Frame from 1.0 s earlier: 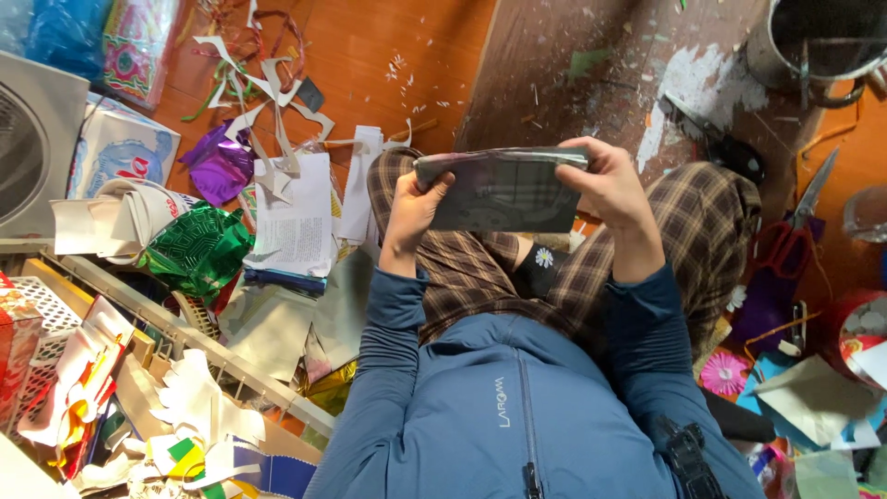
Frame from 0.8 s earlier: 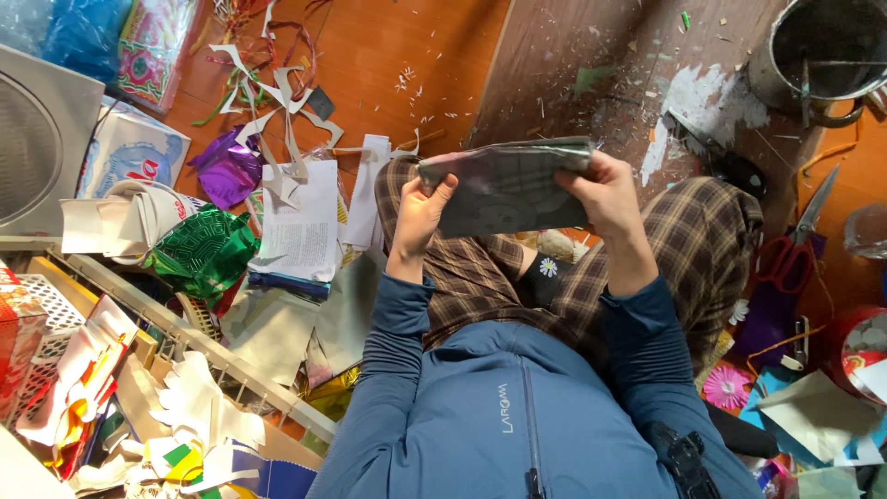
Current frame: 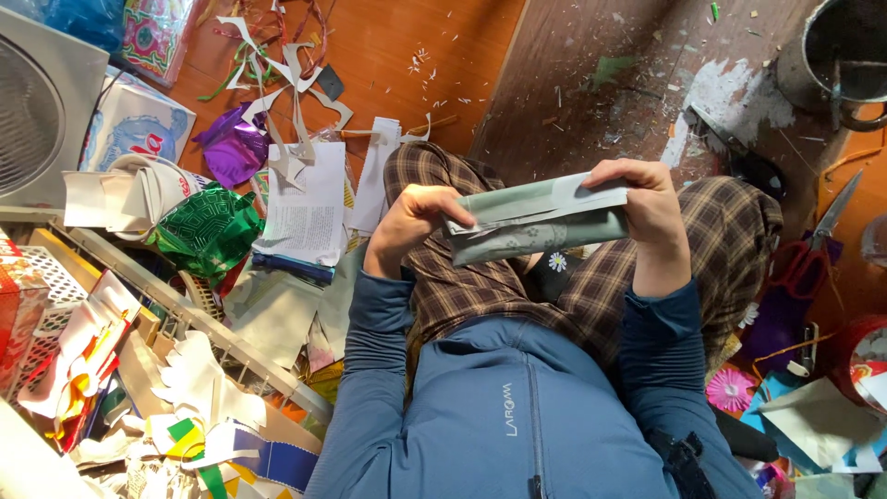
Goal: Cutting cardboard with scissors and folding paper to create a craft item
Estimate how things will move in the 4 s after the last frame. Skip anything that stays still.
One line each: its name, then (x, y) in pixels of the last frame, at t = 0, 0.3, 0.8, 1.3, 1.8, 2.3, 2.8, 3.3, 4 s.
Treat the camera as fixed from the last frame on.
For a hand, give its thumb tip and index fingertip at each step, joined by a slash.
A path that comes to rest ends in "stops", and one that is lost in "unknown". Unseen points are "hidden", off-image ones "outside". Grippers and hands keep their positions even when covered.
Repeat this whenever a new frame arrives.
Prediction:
folded grey-green paper: (538, 219) (540, 214) (525, 221) (531, 211) (544, 215) (505, 178) (506, 175) (507, 171) (495, 153)
black-handled scissors: (737, 155) (737, 155) (737, 155) (737, 155) (737, 155) (706, 133) (667, 112) (602, 134) (726, 76)
left hand: (460, 220)/(474, 223) (457, 221)/(475, 227) (505, 211)/(515, 207) (511, 210)/(509, 209) (522, 233)/(520, 223) (498, 178)/(500, 185) (502, 174)/(506, 180) (508, 169)/(497, 184) (494, 152)/(501, 155)
right hand: (598, 196)/(586, 182) (603, 198)/(586, 182) (576, 183)/(553, 192) (550, 179)/(552, 173) (555, 182)/(557, 176) (698, 141)/(718, 128) (655, 138)/(675, 114) (602, 140)/(614, 117) (717, 108)/(730, 93)

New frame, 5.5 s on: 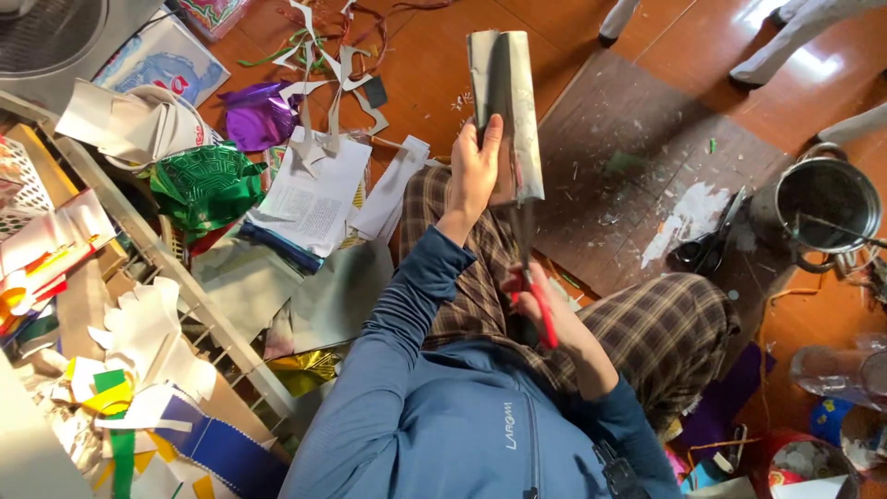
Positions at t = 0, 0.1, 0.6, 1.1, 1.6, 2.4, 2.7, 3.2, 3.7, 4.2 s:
folded grey-green paper: (504, 116) (507, 121) (512, 136) (517, 138) (535, 158) (541, 187) (533, 182) (535, 197) (539, 202) (535, 222)
red-handled scissors: (527, 268) (519, 264) (521, 255) (523, 255) (529, 244) (532, 256) (532, 248) (536, 237) (541, 227) (543, 235)
left hand: (502, 120)/(493, 149) (501, 126)/(491, 145) (507, 140)/(500, 149) (513, 143)/(508, 154) (530, 160)/(519, 178) (532, 172)/(522, 189) (526, 167)/(516, 184) (531, 191)/(520, 210) (536, 193)/(531, 213) (529, 223)/(538, 229)
right hand: (517, 293)/(508, 266) (504, 287)/(501, 259) (504, 272)/(506, 250) (509, 270)/(507, 262) (512, 254)/(510, 255) (514, 261)/(513, 271) (512, 260)/(510, 270) (521, 238)/(514, 240) (526, 219)/(519, 230) (529, 208)/(527, 221)

